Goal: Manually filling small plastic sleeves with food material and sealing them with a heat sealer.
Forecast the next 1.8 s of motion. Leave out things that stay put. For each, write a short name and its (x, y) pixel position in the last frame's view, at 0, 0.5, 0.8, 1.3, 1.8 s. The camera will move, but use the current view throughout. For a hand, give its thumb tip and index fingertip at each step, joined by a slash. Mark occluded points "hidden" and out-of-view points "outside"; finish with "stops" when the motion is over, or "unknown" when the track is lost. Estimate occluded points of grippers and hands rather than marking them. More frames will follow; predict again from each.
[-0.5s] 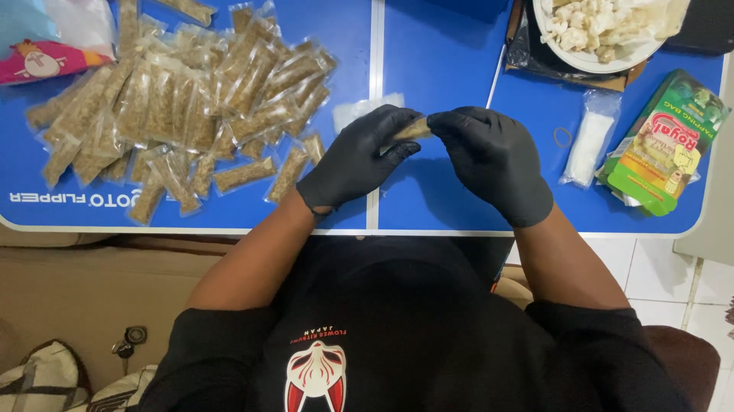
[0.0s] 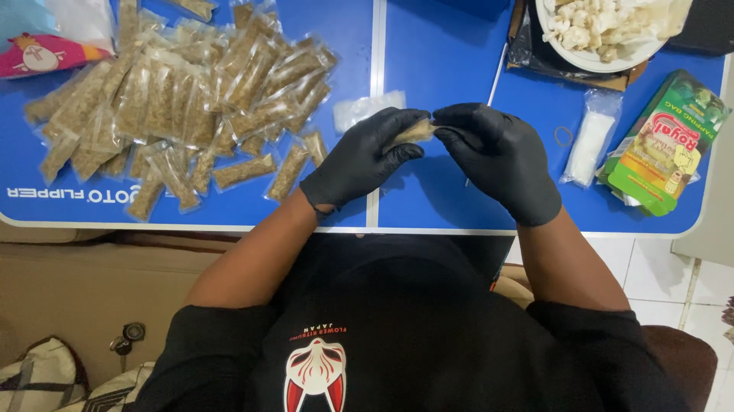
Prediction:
left hand: (422, 142)/(425, 111) (421, 142)/(421, 133) (424, 146)/(427, 138) (425, 138)/(427, 132) (433, 143)/(429, 127)
right hand: (441, 122)/(436, 109) (434, 136)/(431, 94) (429, 140)/(439, 90) (438, 137)/(435, 92) (448, 132)/(434, 93)

